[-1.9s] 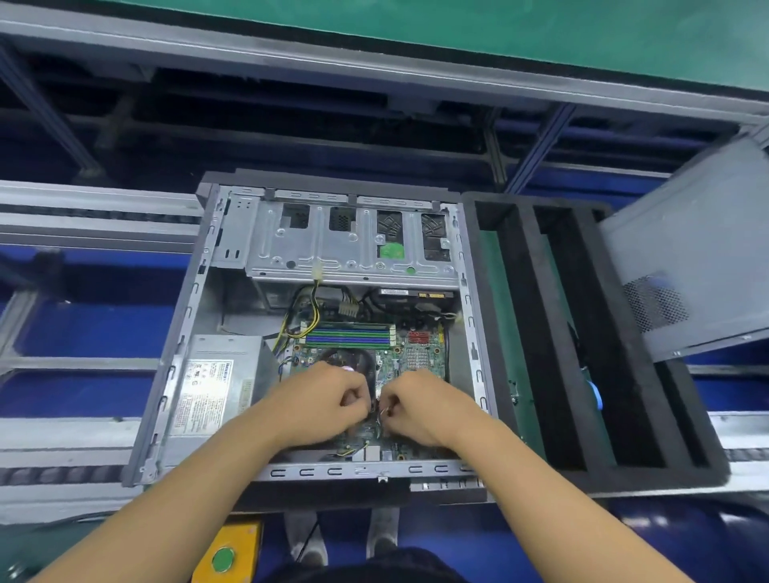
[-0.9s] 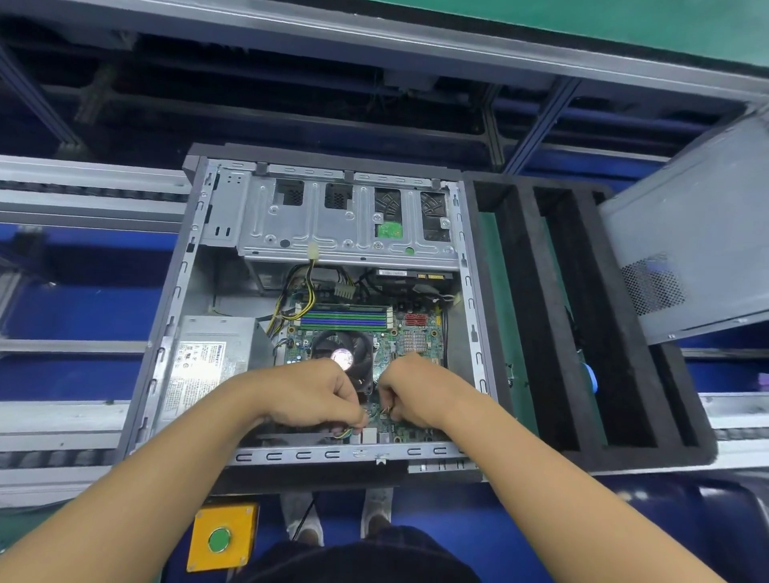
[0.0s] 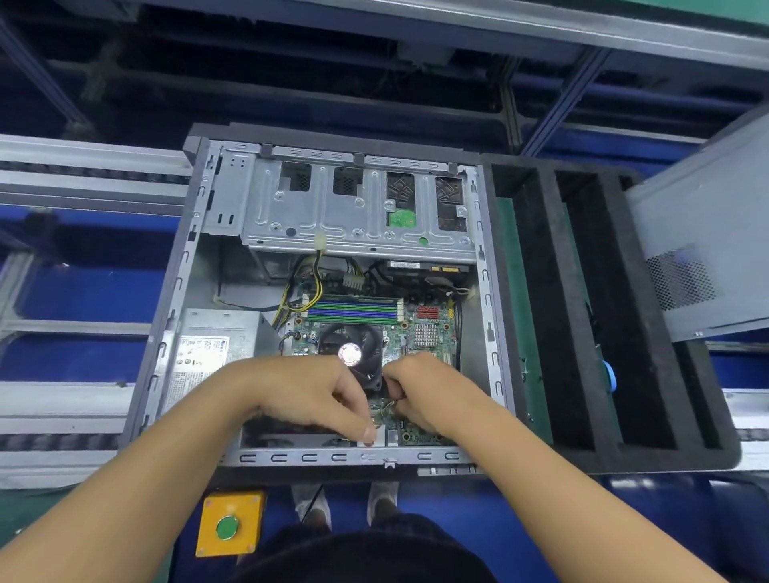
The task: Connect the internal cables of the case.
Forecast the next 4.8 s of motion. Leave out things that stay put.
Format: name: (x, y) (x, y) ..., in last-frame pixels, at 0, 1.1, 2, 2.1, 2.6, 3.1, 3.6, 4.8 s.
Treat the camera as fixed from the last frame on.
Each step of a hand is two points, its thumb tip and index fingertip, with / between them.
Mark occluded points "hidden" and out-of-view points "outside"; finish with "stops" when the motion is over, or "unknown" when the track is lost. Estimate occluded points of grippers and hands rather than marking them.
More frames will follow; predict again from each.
thin fan cable with small white connector: (381, 415) (371, 356) (368, 362) (368, 364) (388, 402) (373, 412) (377, 412) (365, 348)
left hand: (380, 431)/(371, 439) (355, 365)/(363, 361) (368, 357)/(366, 360) (366, 362)/(366, 364) (384, 387)/(372, 388) (350, 407)/(344, 417) (376, 406)/(358, 421) (363, 356)/(365, 350)
right hand: (407, 395)/(398, 398) (382, 356)/(378, 346) (379, 357)/(381, 358) (376, 361)/(376, 361) (395, 403)/(394, 394) (399, 417)/(387, 414) (386, 404)/(384, 405) (384, 345)/(377, 344)

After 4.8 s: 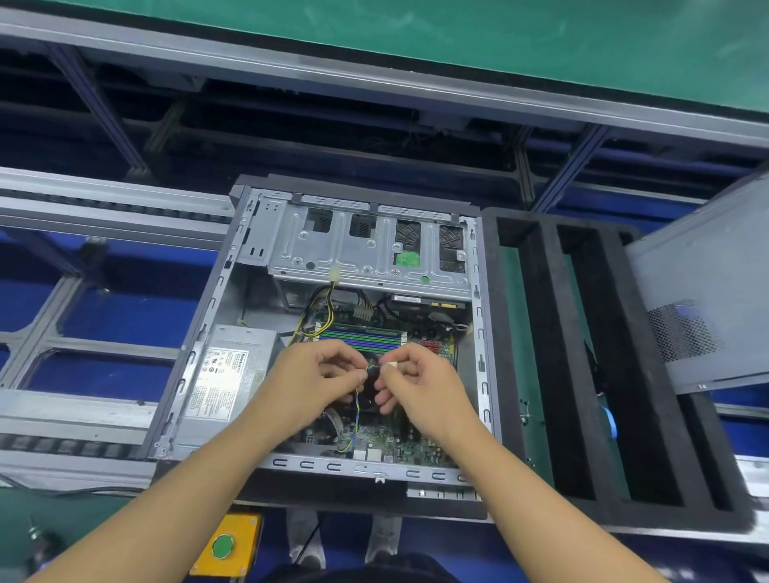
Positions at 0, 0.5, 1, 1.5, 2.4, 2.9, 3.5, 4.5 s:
thin fan cable with small white connector: (367, 370) (370, 375) (369, 379) (361, 388) (368, 373) (370, 375) (371, 379) hidden
left hand: (364, 378)/(366, 371) (367, 386)/(368, 381) (373, 386)/(370, 373) (361, 385)/(368, 372) (373, 373)/(372, 364) (368, 382)/(373, 374) (364, 385)/(372, 375) (379, 425)/(370, 417)
right hand: (384, 369)/(378, 368) (380, 378)/(378, 375) (374, 377)/(369, 376) (365, 380)/(364, 373) (376, 364)/(374, 374) (375, 371)/(371, 373) (379, 365)/(371, 375) (400, 420)/(396, 413)

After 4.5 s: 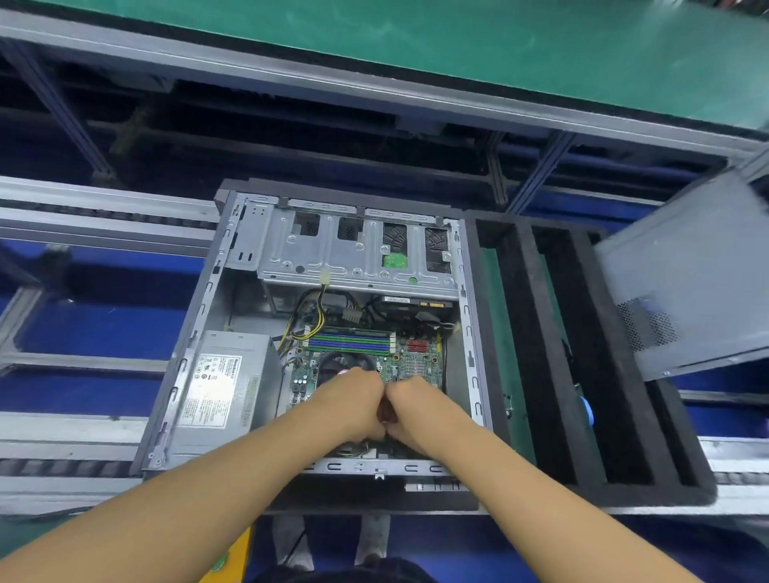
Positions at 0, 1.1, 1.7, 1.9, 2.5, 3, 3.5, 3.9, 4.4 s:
thin fan cable with small white connector: hidden hidden hidden hidden (368, 413) (367, 417) (370, 412) (360, 448) (360, 448)
yellow and black power cable with small square plug: (320, 313) (320, 313) (320, 313) (320, 313) (320, 313) (320, 313) (320, 313) (320, 313) (322, 291)
left hand: (373, 425)/(365, 416) (367, 440)/(360, 434) (366, 437)/(360, 430) (366, 438)/(359, 429) (348, 410)/(341, 433) (342, 416)/(330, 437) (344, 402)/(333, 425) (353, 363)/(339, 377) (336, 312)/(323, 301)
right hand: (394, 418)/(389, 412) (389, 437)/(389, 433) (378, 431)/(385, 431) (385, 426)/(389, 429) (388, 432)/(387, 431) (389, 429)/(386, 430) (389, 429)/(381, 416) (386, 398)/(382, 389) (311, 290)/(308, 311)

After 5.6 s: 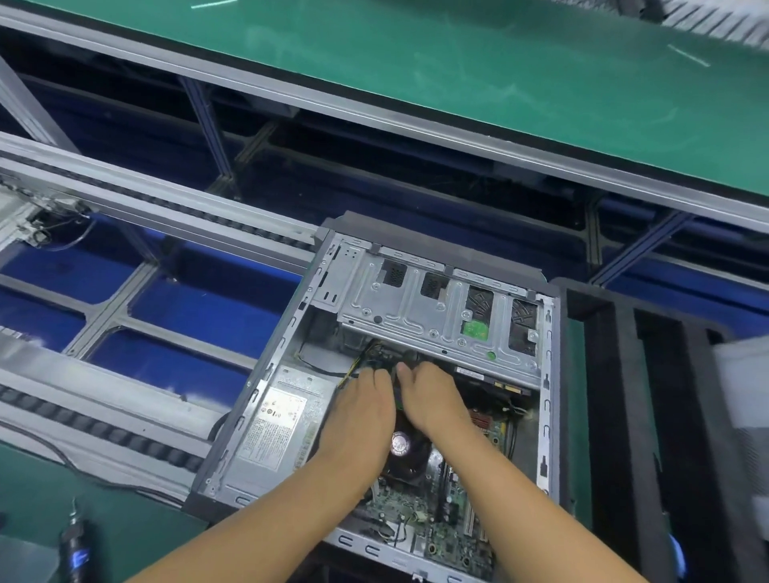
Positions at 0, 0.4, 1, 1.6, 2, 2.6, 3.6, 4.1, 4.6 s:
yellow and black power cable with small square plug: (392, 377) (407, 385) (444, 398) (420, 391) (409, 387) (405, 383) (398, 374) stops
left hand: (368, 412)/(387, 384) (371, 407)/(395, 389) (427, 375)/(437, 371) (380, 364)/(385, 359) (385, 359)/(388, 349) (415, 360)/(398, 346) (397, 356)/(387, 347) (399, 350)/(391, 342) (398, 354)/(395, 338)
right hand: (401, 364)/(406, 390) (418, 384)/(412, 367) (462, 422)/(454, 406) (445, 386)/(452, 406) (429, 377)/(436, 392) (435, 377)/(441, 381) (441, 378)/(442, 390) (448, 383)/(441, 392) (427, 369)/(438, 383)

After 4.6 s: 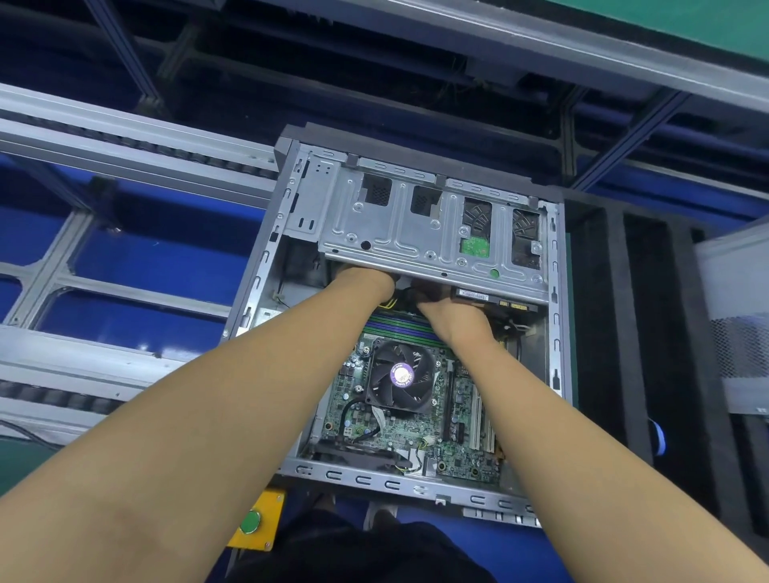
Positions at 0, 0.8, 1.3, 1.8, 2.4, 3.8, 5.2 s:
multi-wire power cable with wide plug: hidden hidden hidden (424, 320) (424, 317) (433, 304) (433, 307)
right hand: (421, 296)/(431, 309) (430, 305)/(430, 317) (453, 337)/(445, 339) (439, 349)/(434, 329) (432, 328)/(429, 323) (459, 318)/(447, 334) (459, 321)/(450, 326)

